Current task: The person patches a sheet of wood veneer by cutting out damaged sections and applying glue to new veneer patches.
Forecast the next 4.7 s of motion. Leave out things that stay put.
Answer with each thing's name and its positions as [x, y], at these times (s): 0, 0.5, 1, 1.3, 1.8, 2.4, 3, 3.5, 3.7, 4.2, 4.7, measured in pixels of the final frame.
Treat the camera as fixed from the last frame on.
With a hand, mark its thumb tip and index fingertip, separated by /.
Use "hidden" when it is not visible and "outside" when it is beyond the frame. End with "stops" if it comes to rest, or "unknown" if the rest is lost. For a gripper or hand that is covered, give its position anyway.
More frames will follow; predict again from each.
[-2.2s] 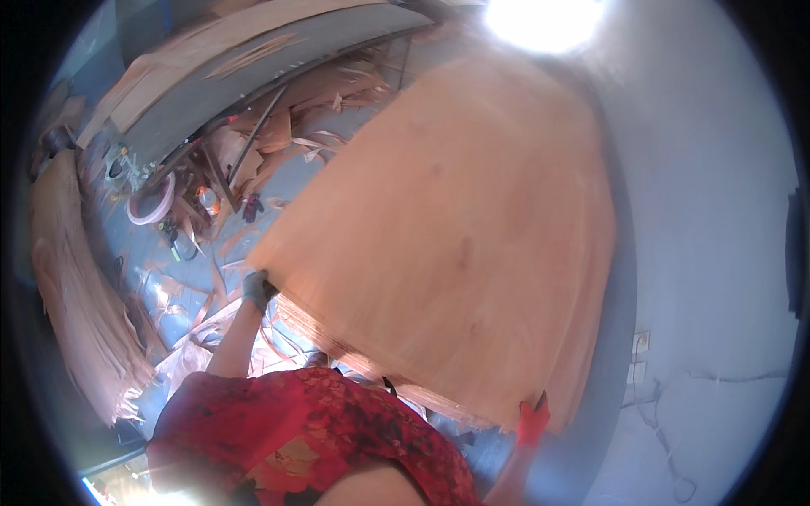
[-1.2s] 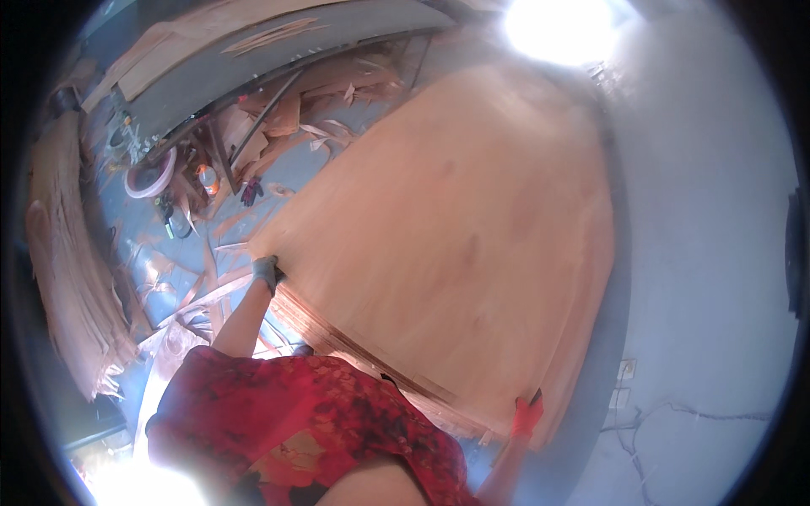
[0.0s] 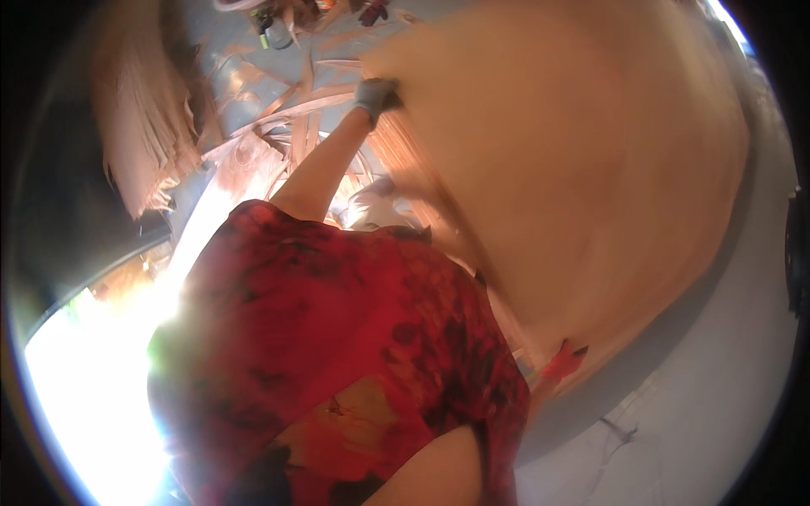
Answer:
large veneer sheet with dark knots: [589, 158] [588, 185] [586, 187] [613, 208] [613, 145] stops
long thin veneer strip: hidden hidden hidden hidden [522, 354] [530, 397] [589, 400] [632, 399] hidden hidden hidden
left hand: [400, 85]/[397, 88] [398, 82]/[400, 74] [462, 105]/[457, 73] [491, 149]/[498, 117] [482, 142]/[491, 110] [482, 142]/[495, 112] [482, 142]/[494, 112] [485, 147]/[491, 114] [494, 154]/[499, 118] [450, 116]/[465, 96] [264, 37]/[270, 34]
right hand: [567, 335]/[586, 337] [562, 343]/[577, 343] [561, 340]/[579, 340] [563, 389]/[572, 391] [513, 354]/[506, 355] [519, 398]/[514, 400] [538, 409]/[534, 413] [568, 433]/[564, 436] [564, 382]/[557, 371] [555, 238]/[541, 231] [534, 185]/[541, 212]

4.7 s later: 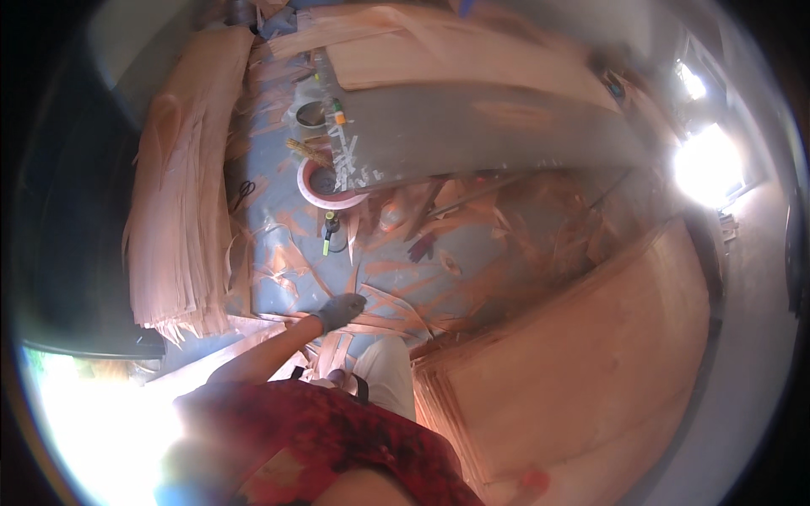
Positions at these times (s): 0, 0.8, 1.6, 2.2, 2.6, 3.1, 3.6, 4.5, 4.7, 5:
large veneer sheet with a split: [462, 53] [462, 53] [462, 53] [454, 95] [461, 95] [469, 94] [471, 99] [486, 90] [485, 85] [479, 89]
left hand: [363, 307]/[365, 301] [395, 156]/[390, 138] [447, 88]/[438, 73] [468, 80]/[455, 71] [478, 90]/[465, 78] [499, 111]/[484, 96] [504, 118]/[489, 104] [468, 80]/[457, 67] [474, 74]/[464, 59] [481, 81]/[469, 68]
right hand: [535, 459]/[535, 472] [505, 123]/[508, 113] [561, 114]/[561, 107] [533, 88]/[534, 81] [541, 93]/[543, 87] [554, 107]/[554, 97] [555, 113]/[555, 104] [569, 88]/[569, 81] [576, 90]/[577, 84] [582, 105]/[584, 99]

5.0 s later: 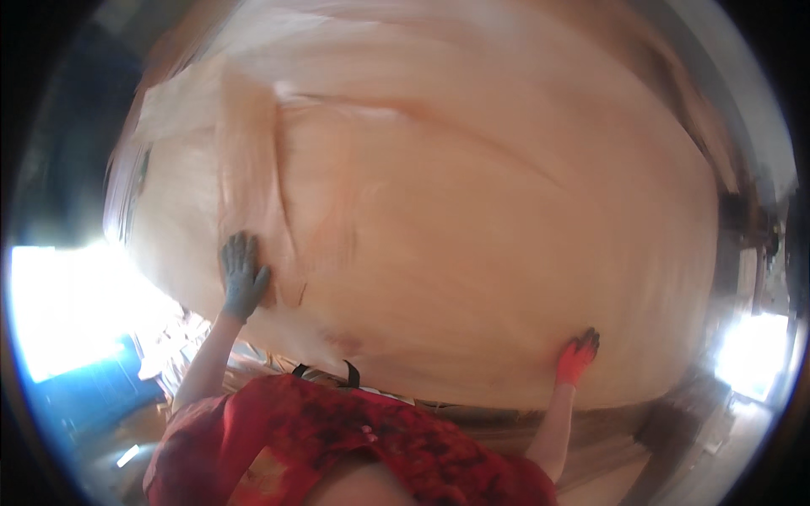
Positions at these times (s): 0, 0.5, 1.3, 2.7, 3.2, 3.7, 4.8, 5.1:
large veneer sheet with a split: [437, 177] [417, 176] [460, 225] [454, 213] [423, 199] [398, 291] [487, 271] [475, 261]
left hand: [264, 268]/[252, 237] [284, 269]/[265, 243] [333, 314]/[328, 292] [373, 222]/[362, 200] [222, 247]/[208, 236] [215, 297]/[226, 291] [399, 204]/[378, 175] [312, 224]/[296, 192]
right hand: [574, 342]/[594, 331] [561, 263]/[577, 244] [538, 231]/[556, 205] [562, 224]/[570, 197] [581, 295]/[598, 283] [415, 329]/[435, 292] [468, 351]/[458, 319] [574, 280]/[588, 249]

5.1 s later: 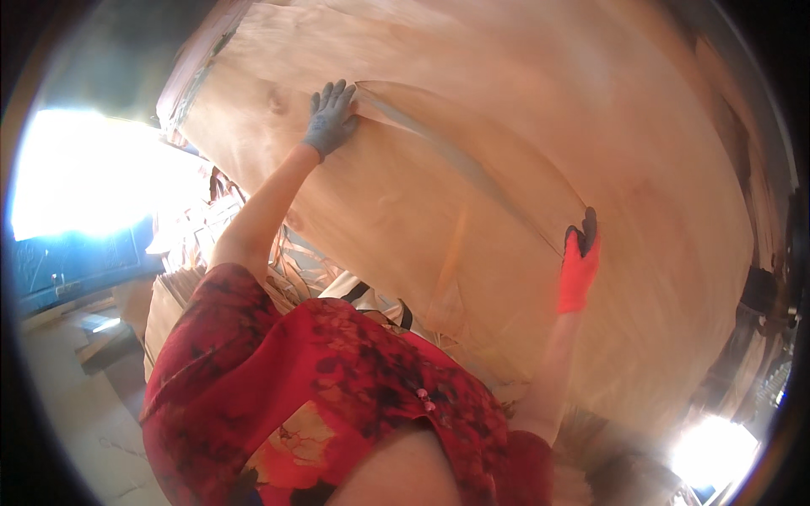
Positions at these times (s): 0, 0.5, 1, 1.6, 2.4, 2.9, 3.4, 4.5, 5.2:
large veneer sheet with a split: [481, 177] [481, 177] [471, 195] [464, 165] [478, 167] [465, 169] [461, 176] [421, 114] [430, 130]
left hand: [354, 117]/[351, 86] [341, 118]/[351, 105] [324, 147]/[331, 134] [321, 53]/[334, 29] outside [329, 98]/[334, 95] [299, 103]/[307, 97] [212, 127]/[209, 118] [210, 55]/[214, 55]
right hand: [569, 232]/[589, 209] [603, 183]/[621, 164] [573, 184]/[580, 157] [609, 171]/[611, 152] [717, 308]/[730, 299] [565, 284]/[568, 273] [535, 291]/[540, 276] [349, 95]/[346, 68] [339, 118]/[347, 97]

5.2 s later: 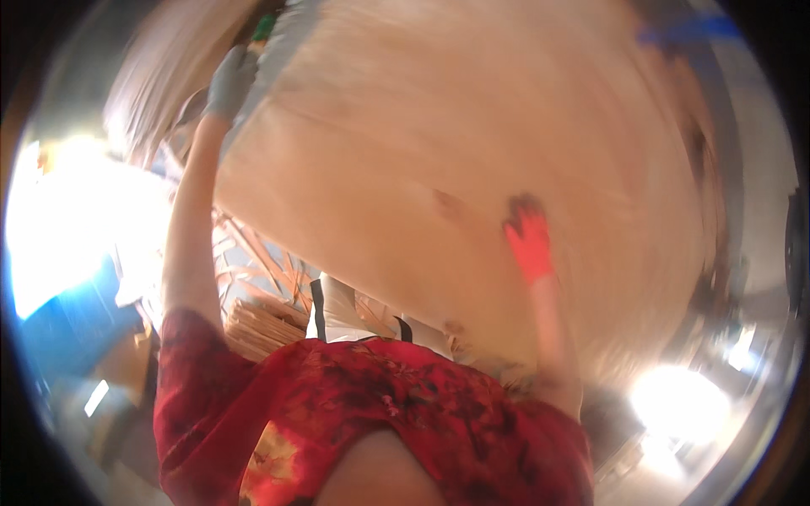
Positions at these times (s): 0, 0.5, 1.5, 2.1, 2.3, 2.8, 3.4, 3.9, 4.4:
large veneer sheet with a split: [506, 183] [506, 183] [532, 228] [509, 221] [508, 220] [505, 217] [529, 224] stops
green and yellow utility knife: [259, 38] [539, 306] [577, 295] [571, 294] [573, 294] [569, 294] [580, 279] [539, 252] [510, 188]
left hand: [257, 56]/[261, 55] [473, 304]/[477, 298] [496, 176]/[484, 180] [445, 178]/[439, 186] [441, 166]/[436, 173] [436, 161]/[433, 173] [477, 171]/[485, 150] [475, 168]/[481, 144] [476, 164]/[482, 133]
right hand: [507, 226]/[515, 201] [501, 298]/[497, 259] [572, 303]/[576, 288] [561, 298]/[572, 283] [559, 294]/[574, 283] [556, 294]/[570, 282] [569, 283]/[581, 262] [546, 227]/[529, 214] [500, 189]/[501, 164]

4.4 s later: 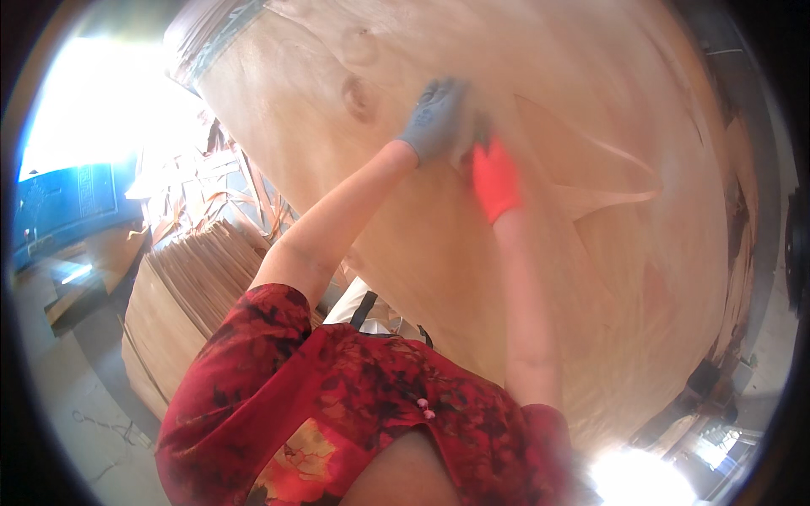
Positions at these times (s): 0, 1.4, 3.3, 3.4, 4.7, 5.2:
green and yellow utility knife: [482, 137] [511, 234] [581, 250] [570, 232] [461, 93] [509, 144]
left hand: [456, 115]/[467, 80] [506, 180]/[514, 149] [513, 233]/[527, 209] [514, 234]/[528, 211] [440, 108]/[428, 69] [438, 106]/[429, 72]
right hand: [476, 145]/[487, 120] [514, 258]/[513, 231] [588, 269]/[587, 245] [579, 251]/[576, 226] [480, 102]/[455, 85] [519, 159]/[508, 136]

